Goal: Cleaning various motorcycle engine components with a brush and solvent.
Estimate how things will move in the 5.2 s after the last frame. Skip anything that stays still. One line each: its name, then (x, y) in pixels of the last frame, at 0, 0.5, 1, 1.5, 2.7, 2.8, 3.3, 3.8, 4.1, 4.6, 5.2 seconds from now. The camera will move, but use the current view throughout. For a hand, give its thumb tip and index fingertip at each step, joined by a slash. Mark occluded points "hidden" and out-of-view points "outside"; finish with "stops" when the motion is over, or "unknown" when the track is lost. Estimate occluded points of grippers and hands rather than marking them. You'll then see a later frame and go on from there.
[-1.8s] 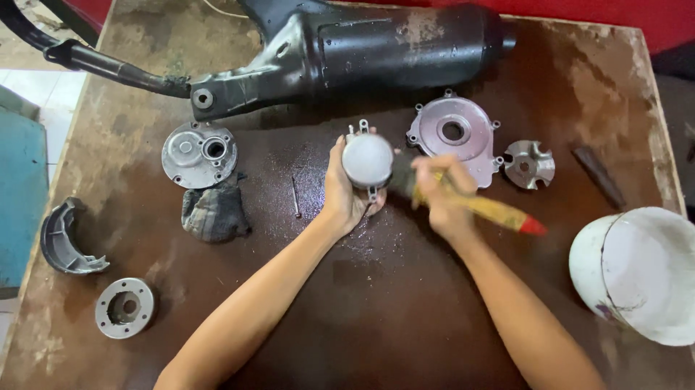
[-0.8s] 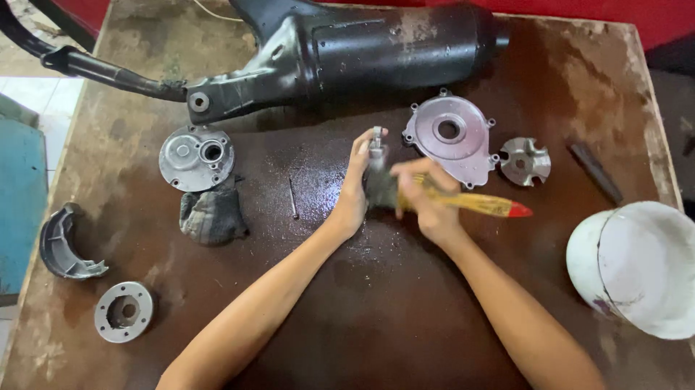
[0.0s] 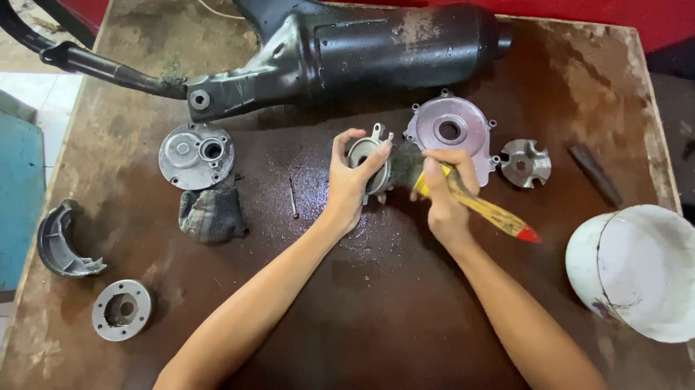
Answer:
small round silver housing with two tabs: (368, 163) (375, 164) (380, 161) (381, 166) (367, 166) (372, 164) (380, 167) (380, 170) (384, 176) stops
yellow paintbrush with red tip: (464, 197) (451, 203) (455, 192) (457, 194) (450, 199) (464, 185) (457, 188) (450, 193) (450, 208) outside (592, 246)
left hand: (382, 148)/(364, 137) (382, 148)/(370, 138) (376, 148)/(386, 132) (364, 142)/(374, 140) (338, 137)/(366, 136) (340, 136)/(369, 136) (352, 141)/(380, 139) (358, 143)/(383, 145) (363, 145)/(388, 149) (368, 144)/(392, 145) (366, 143)/(391, 144)
right hand: (420, 174)/(417, 171) (405, 175)/(404, 170) (412, 165)/(407, 163) (412, 166)/(410, 165) (407, 169)/(405, 171) (418, 162)/(418, 164) (409, 167)/(405, 165) (401, 168)/(399, 164) (402, 181)/(402, 172) (690, 232)/(691, 233) (504, 211)/(500, 201)

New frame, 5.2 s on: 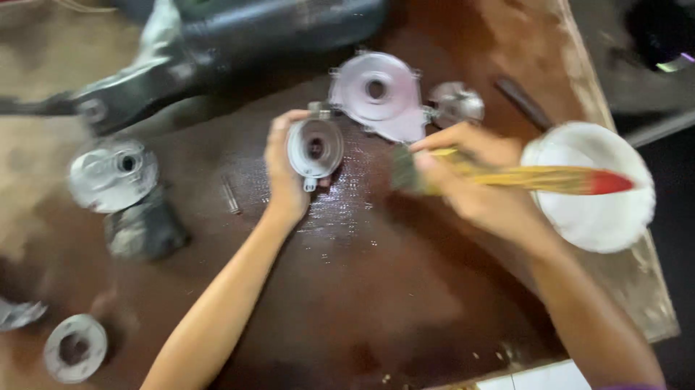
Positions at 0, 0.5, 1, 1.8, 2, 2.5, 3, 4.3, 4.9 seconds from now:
small round silver housing with two tabs: (315, 147) (309, 145) (310, 140) (302, 145) stops
yellow paintbrush with red tip: (508, 177) (377, 147) (383, 150) (373, 166) (386, 152) (392, 155) (384, 159) (371, 159) (391, 136)
left hand: (280, 119)/(311, 114) (282, 124)/(306, 120) (276, 119)/(304, 115) (259, 120)/(288, 111) (262, 118)/(293, 111) (260, 119)/(292, 112) (263, 118)/(292, 113) (260, 120)/(288, 112) (258, 121)/(290, 114)
right hand: (423, 160)/(420, 151) (311, 136)/(308, 134) (329, 135)/(322, 135) (336, 152)/(329, 154) (340, 135)/(333, 141) (348, 132)/(338, 136) (336, 134)/(327, 136) (328, 140)/(322, 144) (337, 122)/(328, 125)

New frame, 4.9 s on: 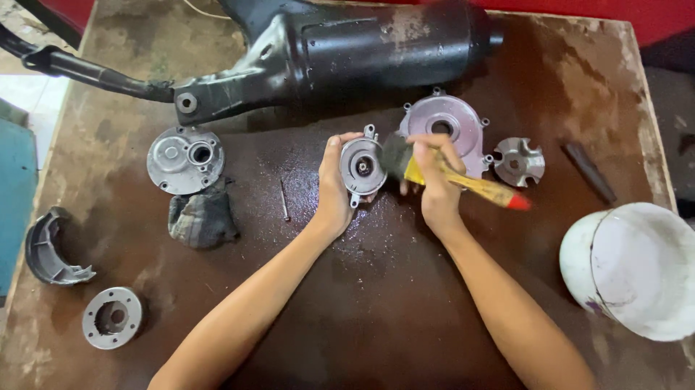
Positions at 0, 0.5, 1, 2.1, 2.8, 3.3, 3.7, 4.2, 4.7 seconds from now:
small round silver housing with two tabs: (363, 166) (365, 167) (364, 166) (371, 171) (371, 169) (366, 167) (366, 171) (379, 178) (372, 176)
yellow paintbrush with red tip: (456, 180) (442, 189) (444, 186) (439, 189) (457, 178) (461, 176) (430, 210) (445, 199) (441, 196)
left hand: (330, 141)/(358, 140) (335, 143)/(362, 140) (332, 140)/(358, 137) (345, 143)/(370, 145) (345, 145)/(370, 145) (330, 143)/(360, 141) (332, 142)/(360, 141) (363, 149)/(382, 152) (346, 147)/(372, 150)
right hand: (405, 157)/(395, 157) (388, 170)/(379, 170) (391, 166)/(383, 167) (398, 162)/(391, 159) (401, 159)/(390, 162) (410, 156)/(398, 158) (386, 182)/(377, 183) (405, 166)/(393, 165) (403, 167)/(391, 171)

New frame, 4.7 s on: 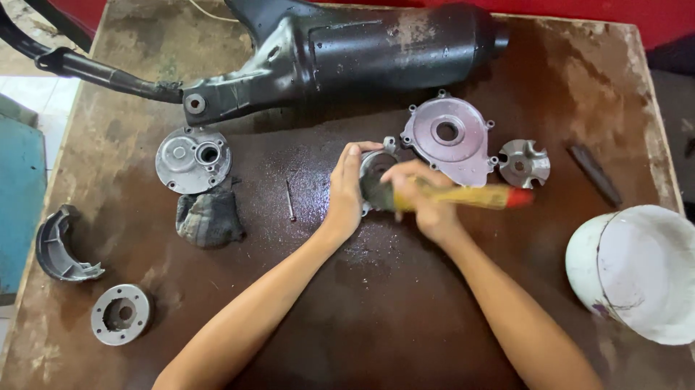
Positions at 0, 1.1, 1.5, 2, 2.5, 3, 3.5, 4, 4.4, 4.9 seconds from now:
small round silver housing with two tabs: (378, 177) (366, 165) (363, 167) (362, 168) (363, 168) (365, 172) (366, 169) (366, 171) (374, 168) (376, 170)
yellow paintbrush with red tip: (446, 196) (454, 194) (437, 191) (439, 203) (440, 205) (441, 202) (442, 201) (429, 209) (453, 182) (454, 183)
left hand: (352, 148)/(377, 151) (330, 140)/(361, 138) (327, 143)/(356, 140) (327, 143)/(357, 139) (329, 143)/(356, 140) (332, 144)/(360, 141) (336, 144)/(363, 143) (336, 144)/(362, 144) (346, 145)/(371, 144) (349, 147)/(373, 148)
right hand: (408, 167)/(396, 171) (405, 169)/(394, 171) (394, 170)/(384, 175) (395, 175)/(387, 177) (395, 176)/(397, 175) (399, 174)/(400, 175) (400, 175)/(401, 174) (389, 181)/(390, 176) (401, 167)/(401, 166) (404, 167)/(405, 169)

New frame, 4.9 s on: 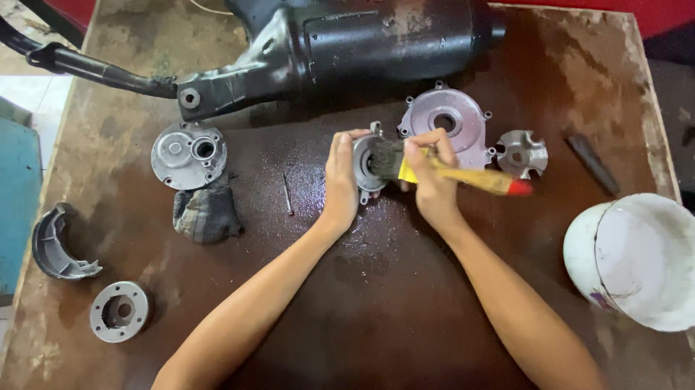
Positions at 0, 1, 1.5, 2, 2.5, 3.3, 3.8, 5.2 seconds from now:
left hand: (344, 140)/(368, 141) (337, 142)/(365, 142) (333, 140)/(361, 139) (332, 141)/(361, 139) (336, 139)/(364, 138) (328, 138)/(355, 134) (332, 143)/(361, 142) (323, 137)/(357, 137)
right hand: (399, 159)/(400, 161) (396, 161)/(402, 159) (390, 166)/(396, 166) (392, 164)/(400, 163) (402, 157)/(412, 160) (403, 161)/(409, 164) (412, 154)/(421, 152) (405, 155)/(408, 157)

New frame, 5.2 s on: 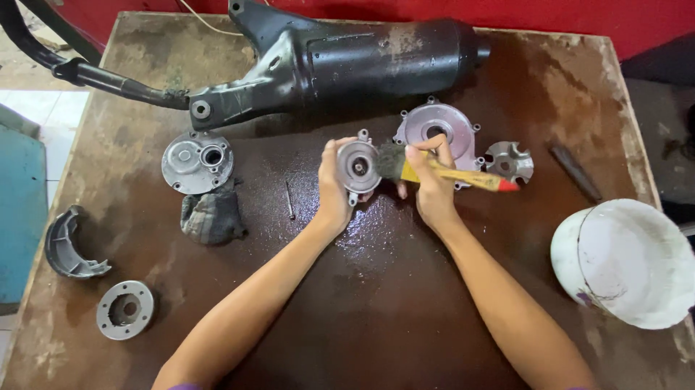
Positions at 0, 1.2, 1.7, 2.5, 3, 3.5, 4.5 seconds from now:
yellow paintbrush with red tip: (446, 174) (440, 182) (435, 188) (440, 178) stops
left hand: (325, 144)/(357, 145) (333, 145)/(358, 145) (338, 148)/(365, 150) (345, 148)/(369, 150) (342, 149)/(366, 150) (337, 145)/(360, 145) (329, 143)/(357, 143)
right hand: (401, 161)/(404, 163) (399, 163)/(405, 159) (390, 170)/(394, 169) (394, 164)/(398, 161) stops

